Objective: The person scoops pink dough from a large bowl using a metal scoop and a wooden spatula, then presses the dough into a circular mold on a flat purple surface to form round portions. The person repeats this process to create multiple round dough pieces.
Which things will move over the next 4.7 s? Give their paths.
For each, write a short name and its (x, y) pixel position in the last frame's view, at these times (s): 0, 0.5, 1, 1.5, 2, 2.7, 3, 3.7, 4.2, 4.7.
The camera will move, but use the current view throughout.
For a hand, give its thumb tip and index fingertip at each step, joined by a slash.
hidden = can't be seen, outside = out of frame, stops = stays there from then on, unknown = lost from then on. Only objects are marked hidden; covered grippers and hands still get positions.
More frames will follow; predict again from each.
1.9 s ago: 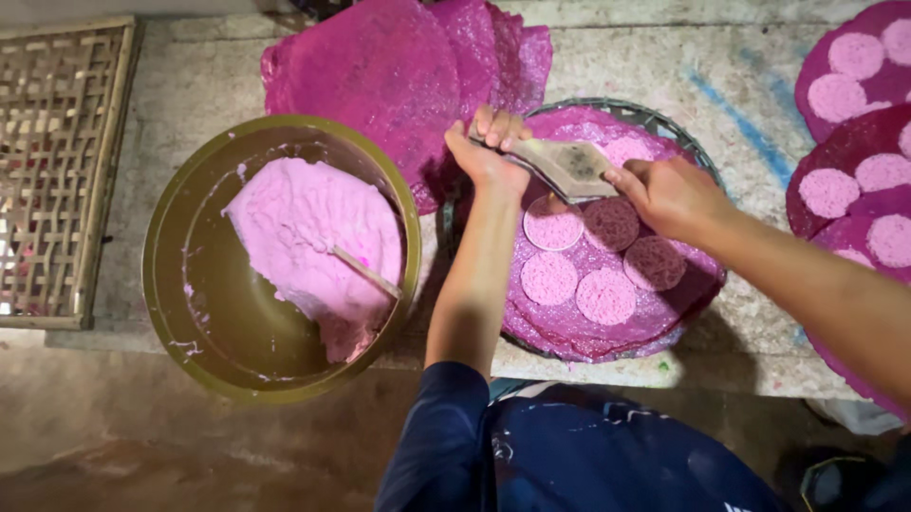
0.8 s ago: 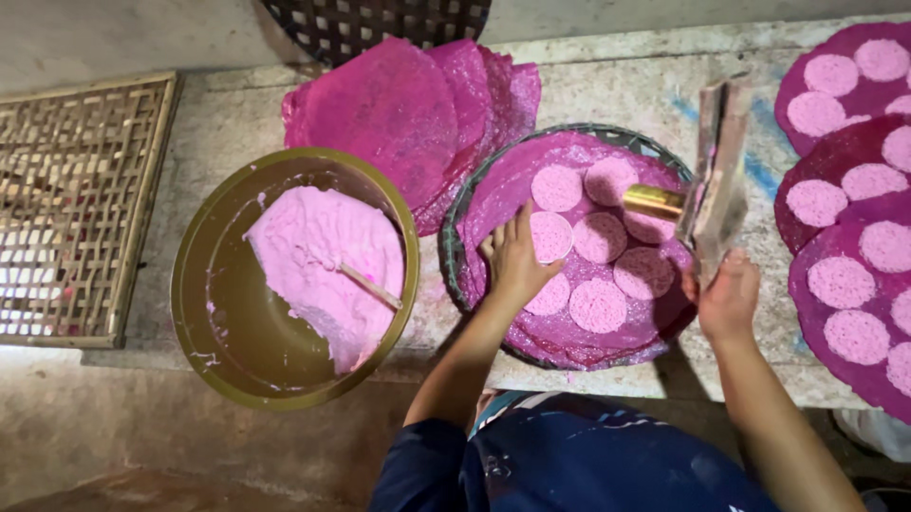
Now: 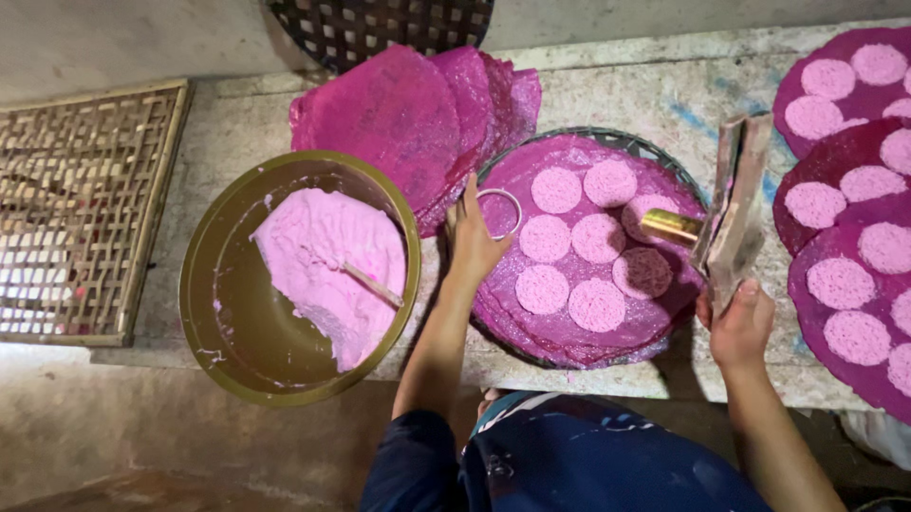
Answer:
wooden dough press with brass nozzle: (727, 220) (734, 223) (463, 432) (390, 500) (296, 370) (267, 318) (279, 285) (285, 294) (286, 299) (215, 328)
white ring mold: (495, 213) (504, 210) (480, 237) stops
wooden-handled spatula: (370, 284) (370, 284) (370, 284) (370, 284) (370, 284) (410, 255) (379, 310) (360, 249) (338, 275) (358, 315)
left hand: (515, 236)/(468, 172) (483, 206)/(479, 197) (502, 496)/(540, 441) (372, 457)/(393, 426) (330, 398)/(341, 372) (298, 309)/(276, 300) (272, 278)/(231, 267) (289, 279)/(229, 256) (316, 297)/(306, 271) (244, 317)/(158, 312)
right hand: (758, 279)/(708, 288) (761, 287)/(716, 292) (560, 449)/(558, 378) (431, 510)/(453, 473) (316, 253)/(272, 237) (437, 256)/(417, 248) (399, 307)/(379, 287) (386, 238)/(379, 236) (393, 276)/(372, 257) (402, 307)/(381, 291)

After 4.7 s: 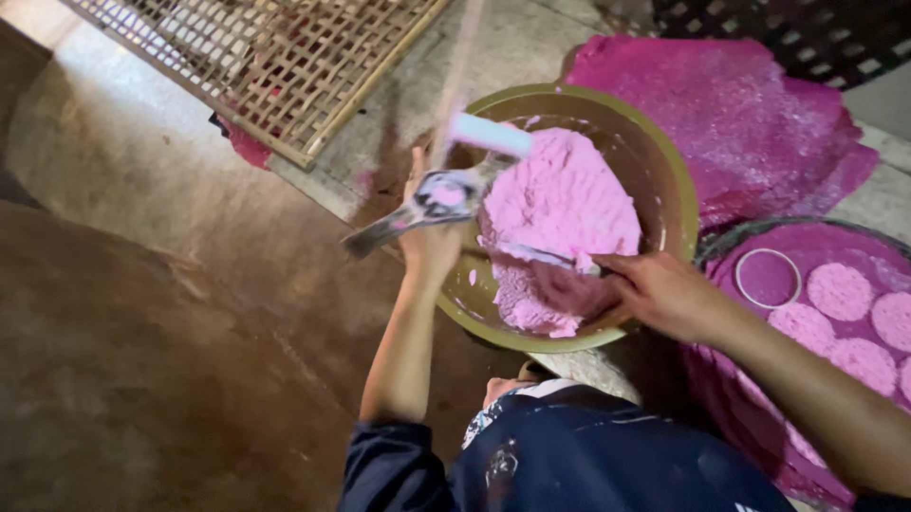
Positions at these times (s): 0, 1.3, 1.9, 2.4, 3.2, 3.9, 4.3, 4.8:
wooden dough press with brass nozzle: (446, 192) (430, 242) (517, 256) (519, 241) (505, 192) (478, 184) (736, 341) (813, 443)
wooden-handled spatula: (569, 263) hidden (617, 254) (624, 250) (577, 278) (588, 256) (569, 234) (569, 234)
left hand: (471, 199)/(416, 148) (460, 241)/(418, 204) (540, 275)/(537, 232) (536, 245)/(534, 219) (519, 207)/(513, 177) (509, 217)/(510, 183) (686, 376)/(693, 333) (794, 479)/(820, 456)
right hand: (610, 282)/(594, 256) (549, 316)/(535, 293) (663, 274)/(631, 245) (705, 272)/(680, 257) (602, 294)/(588, 261) (620, 247)/(614, 193) outside (855, 510)/outside

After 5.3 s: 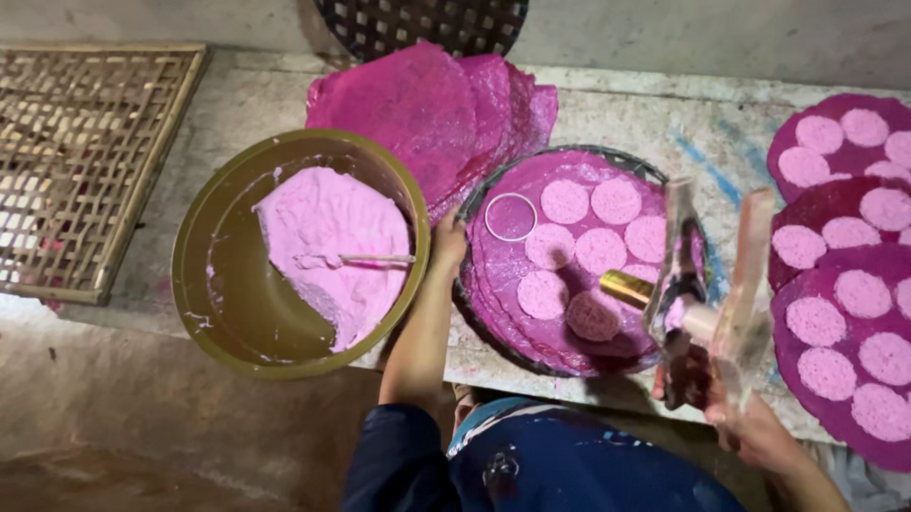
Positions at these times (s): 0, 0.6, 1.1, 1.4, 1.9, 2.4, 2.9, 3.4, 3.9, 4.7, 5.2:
wooden dough press with brass nozzle: (695, 310) (621, 300) (641, 298) (730, 293) (781, 308) (608, 307) (563, 259) (563, 262) (549, 263) (557, 262) (680, 279)
white ring mold: (510, 216) (510, 216) (510, 216) (510, 216) (510, 216) (510, 216) (510, 216) (510, 216) (510, 216) (510, 216) (544, 312)
round woven tray lined with purple sheets: (584, 260) (571, 263) (561, 265) (579, 266) (594, 254) (596, 269) stops
left hand: (464, 214)/(462, 198) (490, 332)/(442, 296) (480, 261)/(442, 240) (526, 346)/(522, 331) (526, 343)/(521, 319) (454, 252)/(515, 221) (453, 207)/(471, 202) (468, 213)/(478, 213) (451, 200)/(463, 205) (464, 190)/(487, 191) (559, 345)/(523, 276)
right hand: (712, 413)/(677, 354) (679, 359)/(625, 332) (729, 325)/(687, 313) (757, 329)/(692, 348) (884, 389)/(723, 348) (680, 330)/(637, 357) (612, 266)/(623, 324) (599, 276)/(626, 319) (586, 282)/(593, 319) (595, 283)/(592, 287) (725, 350)/(668, 332)

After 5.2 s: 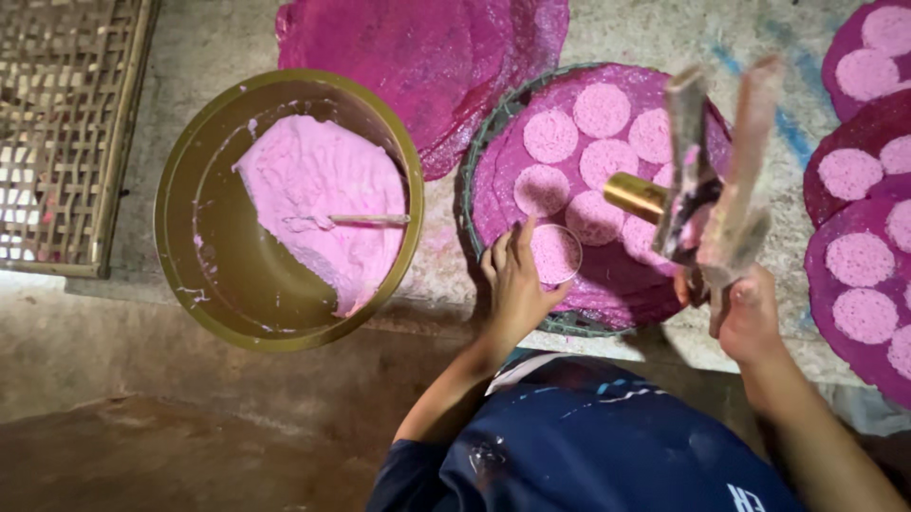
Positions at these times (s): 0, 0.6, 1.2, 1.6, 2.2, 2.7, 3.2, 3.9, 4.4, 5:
wooden dough press with brass nozzle: (705, 210) (520, 56) (432, 91) (432, 91) (432, 91) (432, 91) (432, 91) (414, 94) outside (593, 205)
white ring mold: (552, 255) (477, 315) (487, 298) hidden hidden hidden hidden (458, 292) (505, 259) hidden
purple sheet with pink dough rounds: (606, 178) (606, 178) (606, 178) (632, 193) (617, 177) (842, 56) (828, 60) stops
left hand: (570, 286)/(528, 217) (498, 337)/(446, 282) (495, 293)/(494, 268) (549, 223)/(538, 183) (570, 189)/(584, 150) (794, 28)/outside (648, 81)/(659, 49) (443, 297)/(418, 284) (475, 261)/(469, 257) (499, 128)/(519, 109)
right hand: (754, 288)/(689, 266) (541, 137)/(548, 109) (584, 97)/(582, 81) (760, 146)/(771, 135) (787, 106)/(790, 100) outside outside (445, 151)/(460, 108) (465, 43)/(465, 18) (667, 202)/(656, 251)

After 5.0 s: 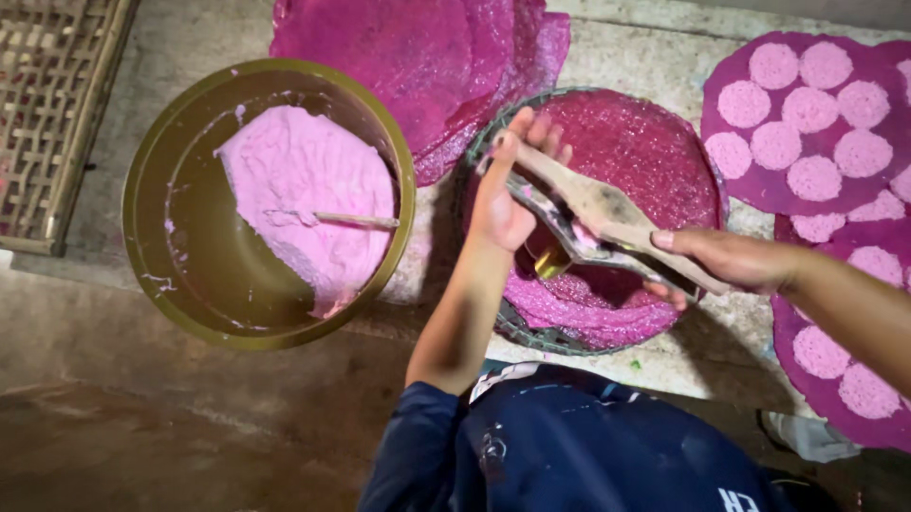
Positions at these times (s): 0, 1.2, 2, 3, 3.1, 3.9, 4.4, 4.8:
wooden dough press with brass nozzle: (595, 228) (552, 201) (514, 413) (224, 304) (235, 312) (230, 332) (338, 266) (310, 278)
wooden-handled spatula: (350, 219) (350, 219) (350, 219) (361, 214) (373, 214) (440, 284) (364, 232) (359, 254)
left hand: (509, 142)/(529, 126) (460, 144)/(469, 163) (502, 409)/(535, 375) (262, 299)/(252, 290) (263, 301)/(255, 293) (249, 306)/(217, 302) (361, 282)/(318, 241) (324, 268)/(290, 227)
right hand: (665, 232)/(650, 279) (592, 209)/(602, 223) (587, 410)/(579, 319) (359, 226)/(363, 177) (375, 232)/(373, 209) (466, 286)/(418, 284) (393, 258)/(362, 234) (431, 267)/(387, 231)

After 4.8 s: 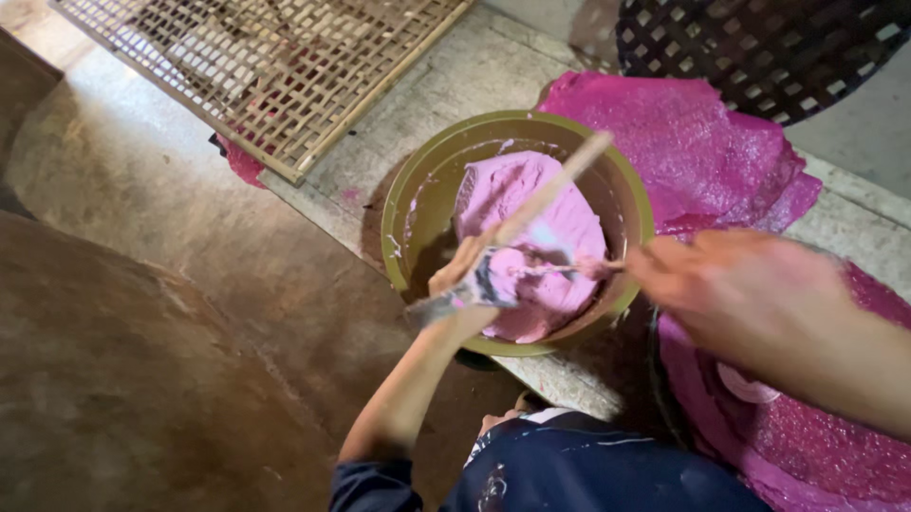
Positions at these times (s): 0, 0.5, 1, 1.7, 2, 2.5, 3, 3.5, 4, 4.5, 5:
wooden dough press with brass nozzle: (495, 270) (481, 260) (497, 260) (475, 225) (475, 217) (411, 190) (720, 357) (828, 413) (860, 375) (809, 329) (818, 326)
wooden-handled spatula: (587, 267) (592, 257) (596, 266) (557, 257) (580, 245) (580, 248) (562, 232) stops
left hand: (513, 268)/(505, 221) (511, 268)/(506, 261) (525, 280)/(516, 226) (497, 228)/(475, 186) (500, 236)/(484, 208) (446, 209)/(442, 202) (673, 389)/(682, 345) (795, 468)/(840, 416) (800, 237)/(893, 206) (724, 210)/(747, 220) (755, 201)/(792, 215)
right hand: (670, 307)/(639, 260) (693, 268)/(663, 246) (666, 279)/(651, 252) (558, 262)/(544, 228) (583, 259)/(567, 231) (591, 266)/(573, 239) outside outside outside/(846, 448) (857, 380)/(819, 431) (869, 384)/(815, 415)

